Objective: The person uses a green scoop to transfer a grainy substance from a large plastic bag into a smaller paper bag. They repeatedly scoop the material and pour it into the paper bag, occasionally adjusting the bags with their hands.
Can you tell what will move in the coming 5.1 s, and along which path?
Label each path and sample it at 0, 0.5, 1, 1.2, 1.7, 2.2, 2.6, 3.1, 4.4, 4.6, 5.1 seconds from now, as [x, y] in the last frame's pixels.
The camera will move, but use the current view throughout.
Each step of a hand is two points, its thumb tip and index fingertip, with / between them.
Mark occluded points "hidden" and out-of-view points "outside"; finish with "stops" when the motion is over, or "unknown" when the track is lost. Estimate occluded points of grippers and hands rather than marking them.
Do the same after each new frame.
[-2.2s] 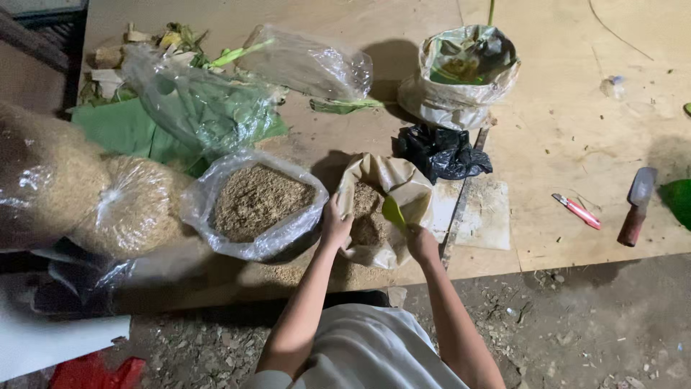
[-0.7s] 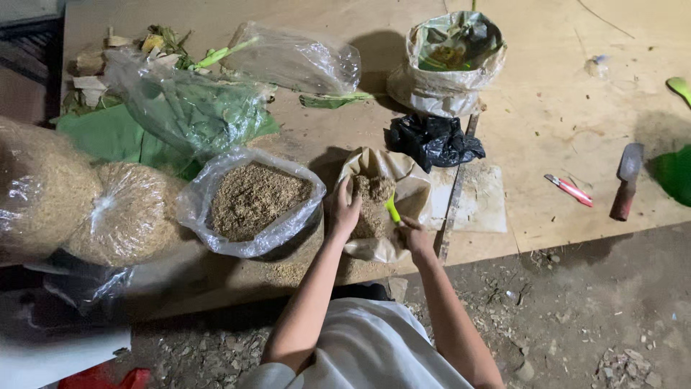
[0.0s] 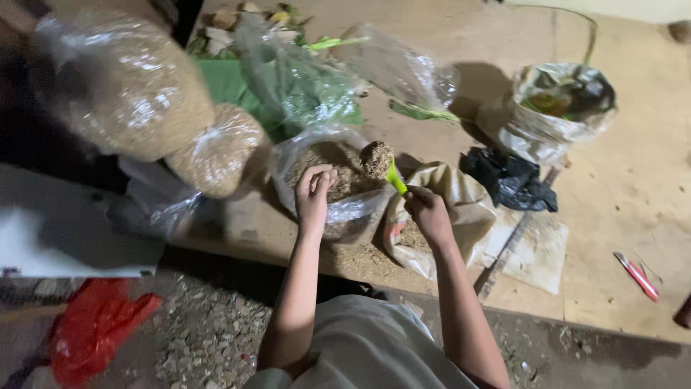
green plastic scoop: [389, 172] [393, 156] [453, 210] [454, 229] [459, 229] [430, 229] [442, 231] [463, 217] [390, 159] [431, 176] [457, 249]
small tan bag of grain: [437, 219] [437, 219] [446, 223] [443, 225] [447, 224] [447, 225] [450, 227] [440, 223] stops
left hand: [326, 172]/[330, 169] [341, 174]/[349, 193] [414, 216]/[408, 208] [412, 221]/[402, 200] [407, 227]/[400, 201] [408, 228]/[402, 205] [415, 224]/[409, 198] [423, 204]/[423, 182] [334, 182]/[335, 179] [393, 198]/[389, 177] [409, 242]/[391, 209]
right hand: [409, 197]/[407, 187] [407, 192]/[409, 179] [459, 236]/[459, 232] [459, 250]/[460, 249] [456, 249]/[459, 252] [437, 238]/[436, 239] [448, 245]/[444, 250] [473, 236]/[469, 240] [406, 195]/[405, 189] [440, 210]/[442, 203] [466, 269]/[465, 272]

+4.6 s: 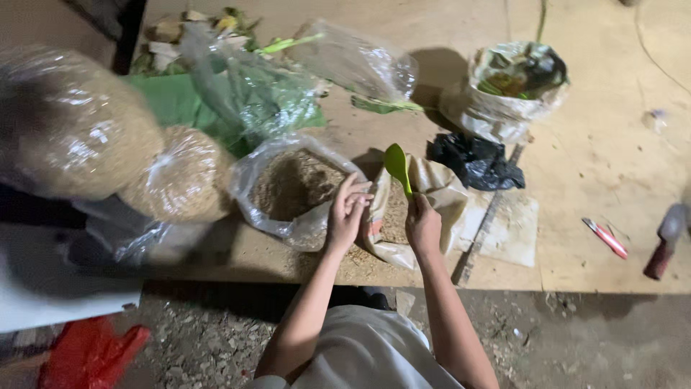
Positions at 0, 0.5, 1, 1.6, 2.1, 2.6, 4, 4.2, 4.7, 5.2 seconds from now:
green plastic scoop: [398, 168] [437, 233] [403, 238] [418, 223] [422, 191] [341, 179] [419, 195] [433, 217] [410, 212] [411, 225]
left hand: [363, 197]/[356, 175] [390, 233]/[368, 203] [382, 230]/[365, 204] [397, 216]/[390, 187] [374, 189]/[369, 165] [285, 199]/[271, 176] [392, 233]/[395, 216] [391, 226]/[378, 196] [386, 213]/[373, 194] [387, 214]/[376, 195]
right hand: [412, 201]/[413, 193] [448, 251]/[448, 254] [406, 240]/[405, 240] [430, 236]/[425, 242] [439, 204]/[432, 212] [356, 187]/[356, 187] [433, 228]/[433, 224] [444, 243]/[444, 238] [412, 224]/[410, 224] [411, 232]/[406, 234]

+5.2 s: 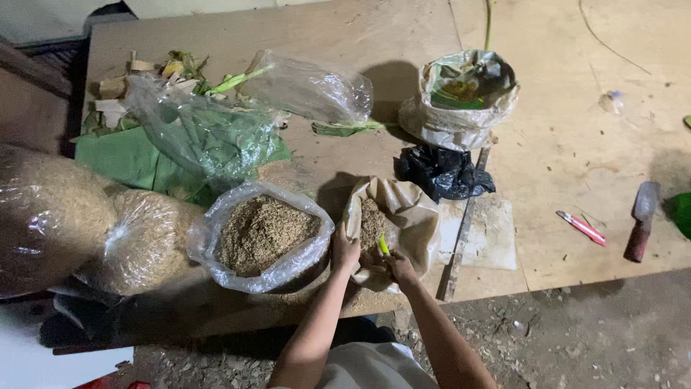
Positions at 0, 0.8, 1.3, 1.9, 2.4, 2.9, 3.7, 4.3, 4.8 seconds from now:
green plastic scoop: [383, 244] [375, 211] [281, 223] [282, 200] [395, 220] [390, 239] [385, 241] [394, 236] [334, 220]
small tan bag of grain: [392, 232] [382, 235] [382, 235] [382, 235] [382, 235] [388, 229] [387, 230] [376, 234] [376, 234]
left hand: [357, 238]/[343, 220] [318, 213]/[321, 199] [208, 247]/[211, 239] [241, 233]/[247, 224] [356, 225]/[358, 216] [357, 242]/[333, 224] [355, 237]/[337, 217] [355, 229]/[352, 212] [264, 249]/[244, 227]
right hand: [384, 252]/[380, 254] [391, 229]/[387, 233] [298, 232]/[299, 225] [313, 232]/[317, 225] [407, 245]/[409, 242] [398, 255]/[400, 256] [392, 249]/[388, 256] [408, 248]/[405, 255] [351, 231]/[356, 238]

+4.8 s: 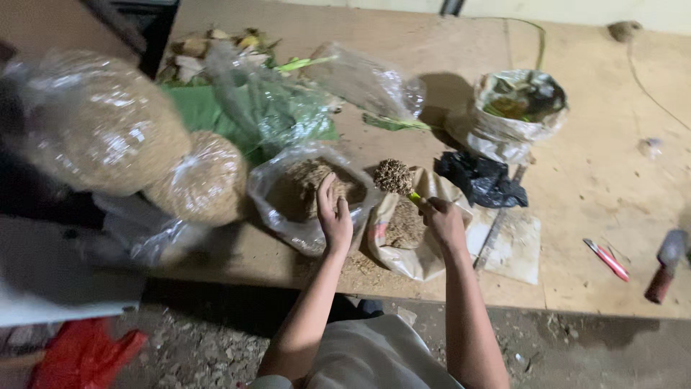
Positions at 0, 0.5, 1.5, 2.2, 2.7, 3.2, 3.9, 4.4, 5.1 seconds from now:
green plastic scoop: [405, 188] [323, 178] [362, 163] [443, 238] [406, 239] [419, 236] [405, 187] [319, 166] [426, 201]
small tan bag of grain: [417, 224] [417, 224] [417, 224] [425, 225] [429, 220] [431, 218] [417, 218] stops
left hand: [342, 199]/[331, 174] [295, 206]/[284, 187] [346, 191]/[335, 171] [394, 233]/[373, 210] [391, 220]/[379, 210] [396, 216]/[391, 198] [361, 185]/[366, 173] [284, 197]/[272, 180] [401, 211]/[409, 209]
right hand: [421, 200]/[421, 210] [341, 201]/[344, 198] [381, 199]/[382, 195] [452, 255]/[452, 259] [410, 246]/[406, 248] [424, 246]/[421, 250] [420, 205]/[415, 209] [344, 190]/[343, 182] [434, 232]/[436, 227]

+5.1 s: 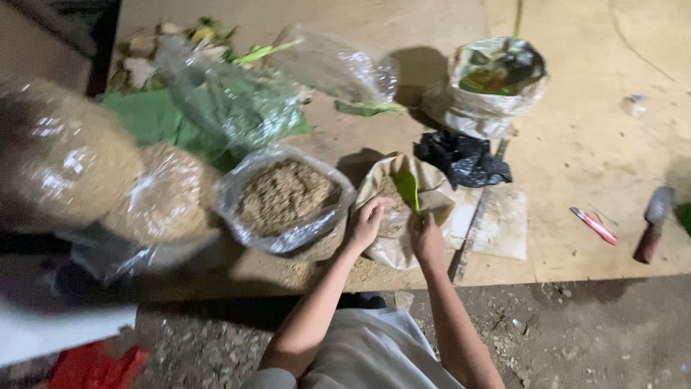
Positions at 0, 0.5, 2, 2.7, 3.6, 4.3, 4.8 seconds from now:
green plastic scoop: [408, 189] [427, 223] [411, 214] [347, 191] [378, 173] [419, 209] [433, 195]
small tan bag of grain: [404, 211] [412, 214] [414, 219] [399, 216] [399, 216] [416, 214] [428, 196]
left hand: [382, 204]/[391, 201] [386, 206]/[365, 181] [398, 220]/[391, 190] [291, 215]/[278, 190] [346, 212]/[353, 203] [375, 212]/[364, 201] [377, 214]/[374, 205]
right hand: [419, 221]/[421, 215] [422, 242]/[432, 240] [419, 232]/[415, 238] [363, 207]/[362, 217] [390, 211]/[391, 209] [426, 239]/[431, 232] [434, 229]/[444, 209]

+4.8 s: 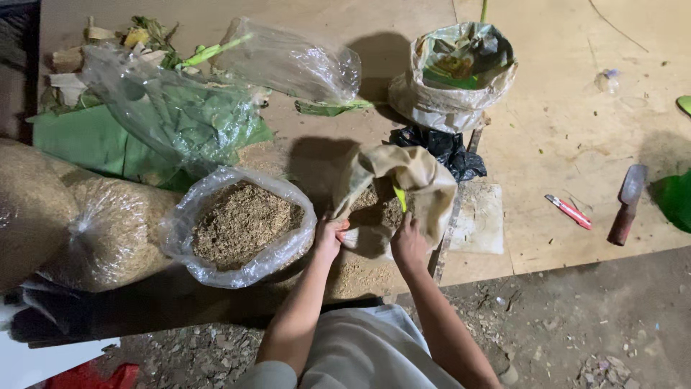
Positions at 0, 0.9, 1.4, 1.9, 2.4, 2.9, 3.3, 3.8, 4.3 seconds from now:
green plastic scoop: [399, 198] [388, 221] [365, 249] [373, 233] [351, 207] [261, 207] [329, 196] [399, 234] [374, 226]
small tan bag of grain: [394, 199] [381, 206] [378, 227] [371, 229] [366, 234] [366, 234] [366, 234] [371, 221] [389, 222]
left hand: [343, 220]/[341, 211] [343, 242]/[347, 228] [343, 248]/[333, 239] [345, 243]/[334, 220] [316, 247]/[323, 236] [264, 258]/[269, 244] [325, 254]/[323, 238] [334, 233]/[314, 225] [340, 238]/[339, 231]
right hand: [402, 233]/[412, 212] [401, 238]/[401, 243] [374, 253]/[368, 252] [388, 243]/[383, 251] [373, 217]/[367, 227] [290, 230]/[289, 217] [352, 226]/[352, 220] [412, 255]/[411, 248] [397, 251]/[390, 235]

